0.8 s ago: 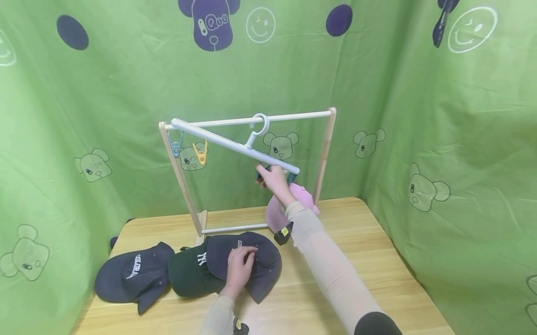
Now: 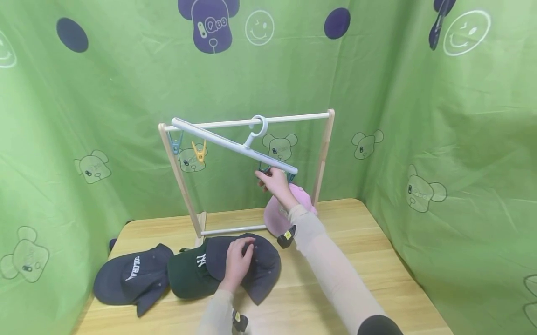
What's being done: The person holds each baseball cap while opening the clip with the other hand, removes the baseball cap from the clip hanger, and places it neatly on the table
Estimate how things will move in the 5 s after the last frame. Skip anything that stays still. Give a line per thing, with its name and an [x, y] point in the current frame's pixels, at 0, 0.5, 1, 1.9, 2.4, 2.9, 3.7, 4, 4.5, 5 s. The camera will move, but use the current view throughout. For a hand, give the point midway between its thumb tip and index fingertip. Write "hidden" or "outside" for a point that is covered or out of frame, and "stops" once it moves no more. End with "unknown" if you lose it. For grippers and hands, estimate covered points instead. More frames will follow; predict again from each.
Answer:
left hand: [267, 240] [268, 231] [270, 224] [281, 215] [286, 211] [289, 209] [293, 207] [294, 206] [297, 203] [298, 202]
right hand: [271, 174] [275, 179] [288, 182] [308, 178] [302, 176] stops

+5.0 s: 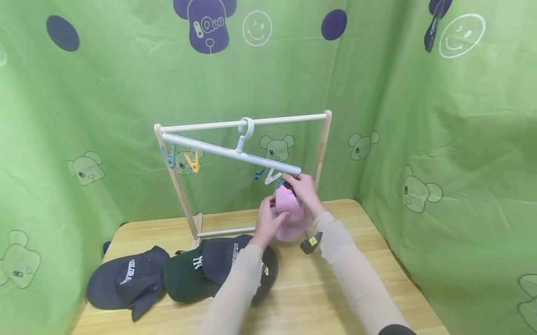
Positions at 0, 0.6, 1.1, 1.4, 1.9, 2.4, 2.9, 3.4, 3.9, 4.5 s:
pink baseball cap: [289, 214] [289, 214] [284, 215] [278, 216] [268, 216] stops
pale blue clip hanger: [236, 154] [235, 155] [236, 155] [236, 156] [239, 154] [242, 154] [242, 155] [244, 155] [246, 155] [254, 154]
left hand: [295, 203] [293, 205] [287, 203] [285, 202] [280, 201] [279, 200] [281, 199] stops
right hand: [298, 177] [296, 178] [298, 176] [298, 177] [299, 180] [299, 181] [301, 181] [302, 180] [303, 179] [311, 178]

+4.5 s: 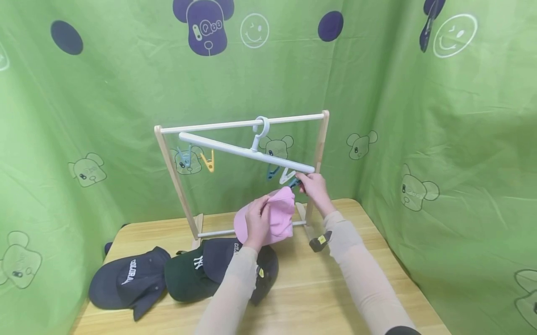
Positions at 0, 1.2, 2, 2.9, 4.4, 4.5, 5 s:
pink baseball cap: [268, 217] [270, 224] [273, 234] [276, 243] [279, 250] stops
pale blue clip hanger: [253, 154] [267, 152] [271, 149] stops
left hand: [283, 199] [283, 204] [289, 213] [292, 222] [297, 230] [298, 230] [301, 233]
right hand: [310, 178] [323, 177] stops

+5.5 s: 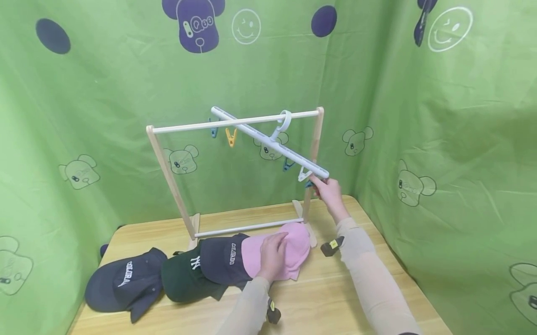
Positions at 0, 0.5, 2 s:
left hand: [300, 236] [300, 240] [284, 239]

